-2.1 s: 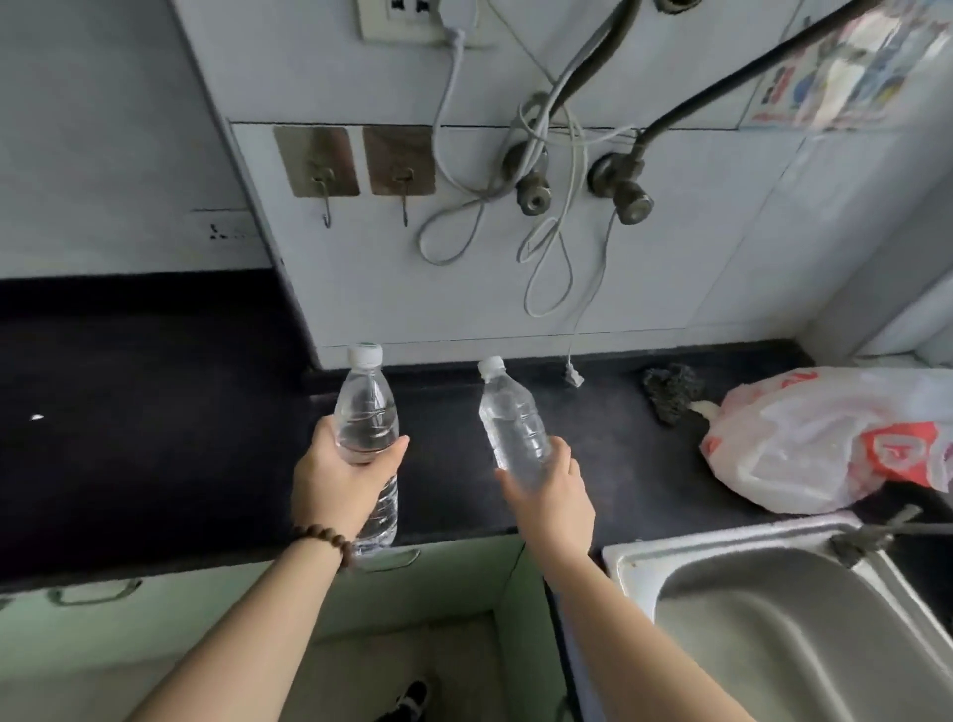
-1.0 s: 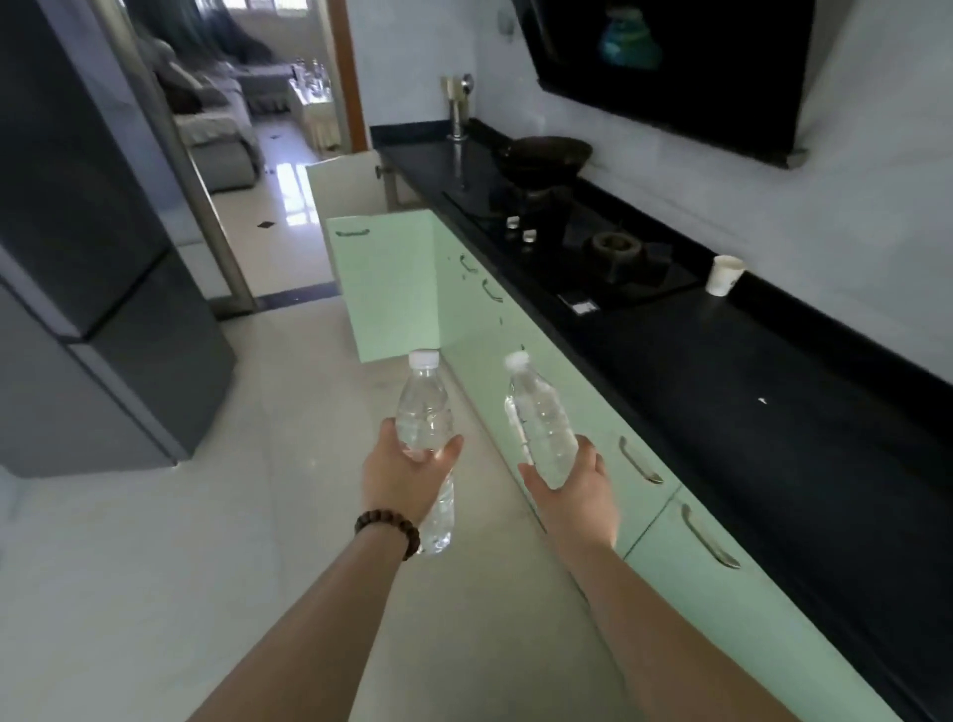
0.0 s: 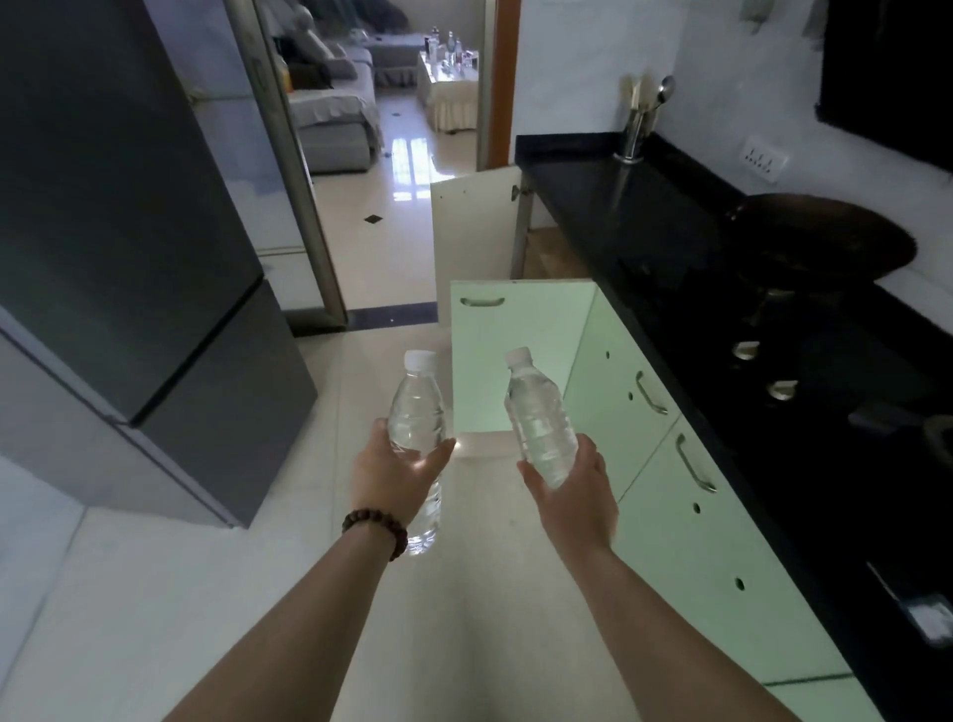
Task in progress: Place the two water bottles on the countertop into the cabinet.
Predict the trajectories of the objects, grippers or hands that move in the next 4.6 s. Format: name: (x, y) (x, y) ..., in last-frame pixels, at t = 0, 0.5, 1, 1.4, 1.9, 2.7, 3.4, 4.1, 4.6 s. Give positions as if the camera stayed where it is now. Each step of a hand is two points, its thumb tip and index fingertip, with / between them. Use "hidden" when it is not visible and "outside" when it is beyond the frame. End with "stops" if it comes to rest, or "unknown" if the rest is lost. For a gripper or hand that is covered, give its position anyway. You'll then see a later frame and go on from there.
clear water bottle with white cap: (418, 451) (361, 313) (370, 221) (433, 194) (477, 210) (553, 267) (582, 274) (583, 273) (558, 255)
clear water bottle with white cap: (541, 420) (440, 309) (425, 227) (476, 205) (509, 222) (562, 274) (598, 277) (589, 276) (565, 262)
left hand: (449, 439)/(411, 439) (383, 304)/(358, 306) (385, 220)/(370, 217) (445, 194)/(437, 192) (485, 210)/(480, 210) (558, 263)/(563, 266) (572, 284)/(596, 273) (573, 288)/(595, 269) (544, 266)/(561, 255)
right hand: (524, 460)/(577, 434) (426, 330)/(463, 320) (406, 239)/(443, 239) (458, 212)/(487, 217) (491, 221)/(511, 233) (544, 277)/(558, 288) (589, 278)/(601, 285) (576, 276)/(596, 277) (555, 263)/(577, 268)

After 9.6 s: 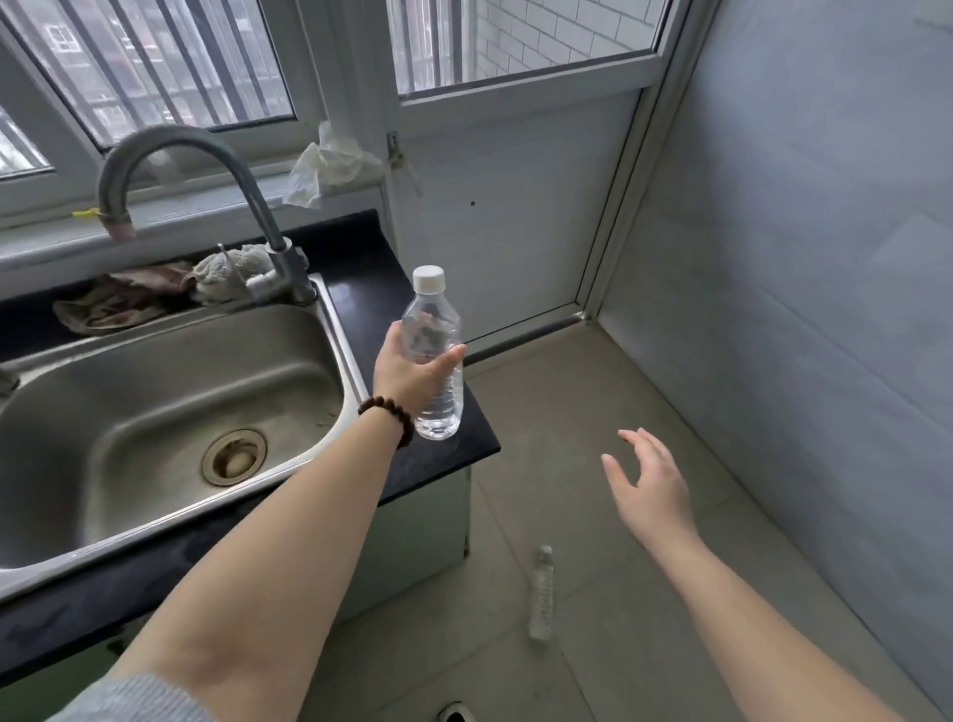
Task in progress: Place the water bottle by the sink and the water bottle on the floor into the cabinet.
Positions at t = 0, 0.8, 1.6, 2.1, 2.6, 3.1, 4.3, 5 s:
clear water bottle with white cap: (433, 354) (524, 582) (489, 589) (532, 553) (624, 513) (817, 596) hidden hidden
clear water bottle with white cap: (542, 594) (542, 594) (545, 590) (593, 547) (748, 541) outside hidden hidden
left hand: (467, 350)/(434, 329) (550, 577)/(526, 559) (508, 585)/(493, 573) (557, 548)/(538, 530) (664, 511)/(633, 488) (900, 635)/(843, 569) unknown
right hand: (606, 455)/(617, 431) (573, 581)/(590, 564) (535, 586)/(560, 575) (583, 540)/(614, 527) (726, 527)/(788, 503) outside unknown

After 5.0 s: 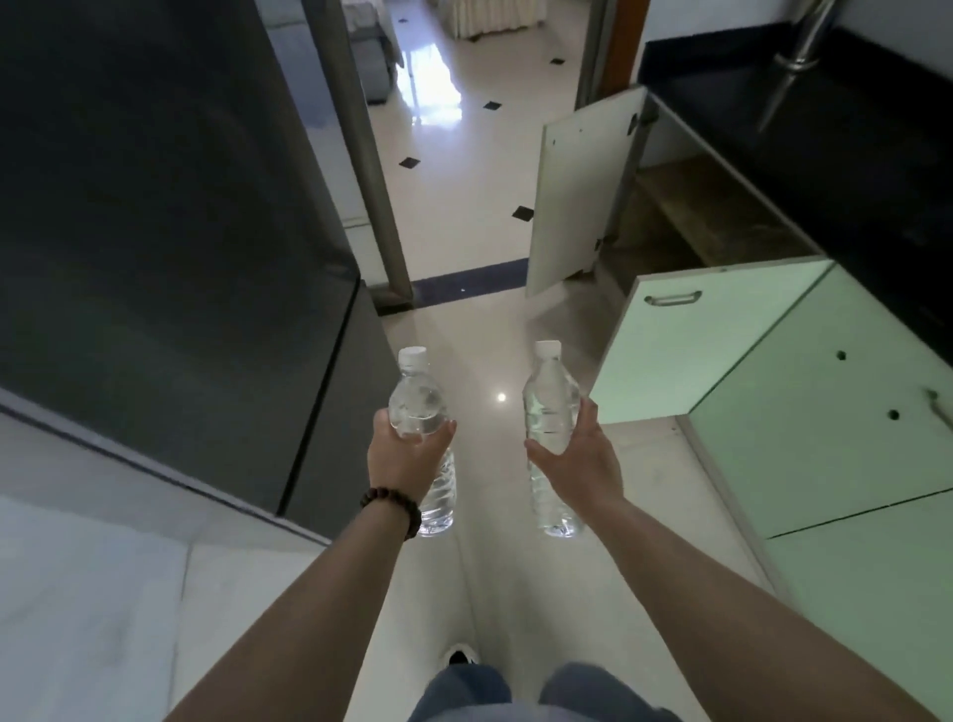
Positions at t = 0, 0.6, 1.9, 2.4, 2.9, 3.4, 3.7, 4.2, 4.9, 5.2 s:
clear water bottle with white cap: hidden hidden (733, 211) (733, 211) (733, 211) (733, 211) (733, 211) (733, 211) (733, 211) (749, 225)
clear water bottle with white cap: (423, 441) (512, 217) (631, 169) (664, 225) (713, 209) (717, 213) stops
clear water bottle with white cap: (554, 439) (581, 263) (657, 262) (706, 296) (722, 273) (767, 291) (800, 295) (802, 279) (806, 286) (804, 290)
left hand: (452, 421)/(416, 415) (535, 215)/(516, 205) (647, 174)/(641, 171) (684, 222)/(673, 221) (733, 203)/(725, 208) (707, 243)/(738, 218) stops
right hand: (526, 438)/(574, 399) (564, 234)/(603, 224) (660, 198)/(684, 213) (697, 245)/(717, 250) (701, 229)/(726, 230) (741, 239)/(760, 242) (774, 237)/(782, 251) (752, 252)/(775, 246) (756, 236)/(786, 234) (741, 244)/(763, 238)

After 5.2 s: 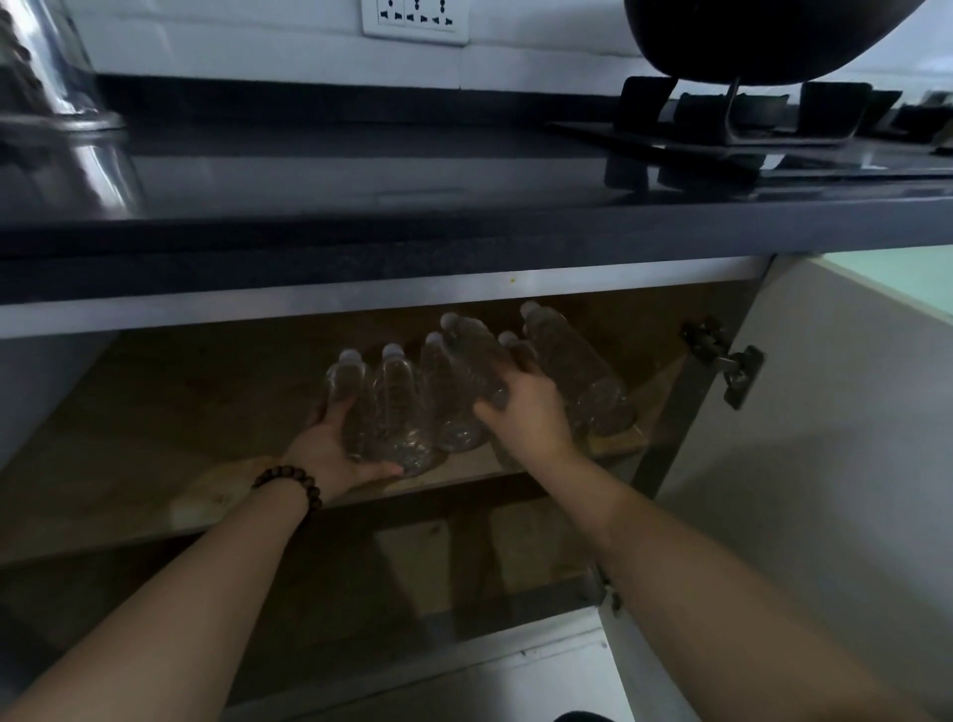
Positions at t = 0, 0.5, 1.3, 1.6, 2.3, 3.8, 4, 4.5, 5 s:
clear water bottle with white cap: (401, 409) (401, 409) (401, 409) (394, 410) (472, 354) (494, 363) stops
clear water bottle with white cap: (479, 362) (518, 359) (518, 356) (510, 351) (516, 348) (542, 355) stops
clear water bottle with white cap: (350, 405) (346, 405) (345, 405) (345, 404) (400, 396) (400, 396) (400, 396) (405, 394) (406, 390)
left hand: (403, 467)/(356, 377) (402, 467)/(357, 380) (403, 467)/(357, 378) (401, 475)/(358, 379) (526, 400)/(466, 313) (512, 462)/(473, 368) (507, 456)/(469, 367) (465, 441)/(394, 356) (440, 443)/(412, 381)
right hand: (474, 399)/(481, 362) (506, 418)/(512, 361) (500, 443)/(483, 406) (504, 387)/(508, 355) (511, 403)/(509, 345) (519, 472)/(580, 413) (519, 466)/(577, 411) (535, 445)/(584, 379) (549, 423)/(581, 362)

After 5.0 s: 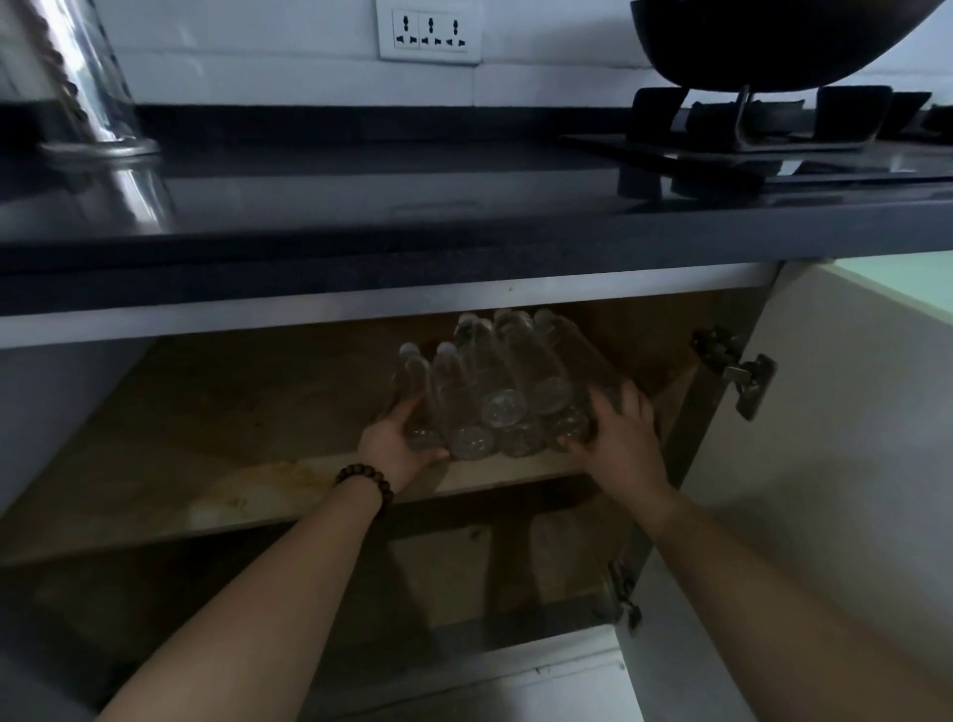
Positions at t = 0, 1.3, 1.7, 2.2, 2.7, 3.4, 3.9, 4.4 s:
clear water bottle with white cap: (415, 397) (436, 405) (432, 403) (409, 395) hidden hidden hidden hidden
left hand: (449, 450)/(422, 390) (485, 450)/(432, 381) (486, 454)/(440, 388) (459, 433)/(409, 380) (229, 311)/(181, 238) unknown
right hand: (558, 432)/(590, 371) (580, 435)/(615, 369) (576, 442)/(608, 373) (565, 427)/(602, 358) (613, 291)/(669, 215) unknown

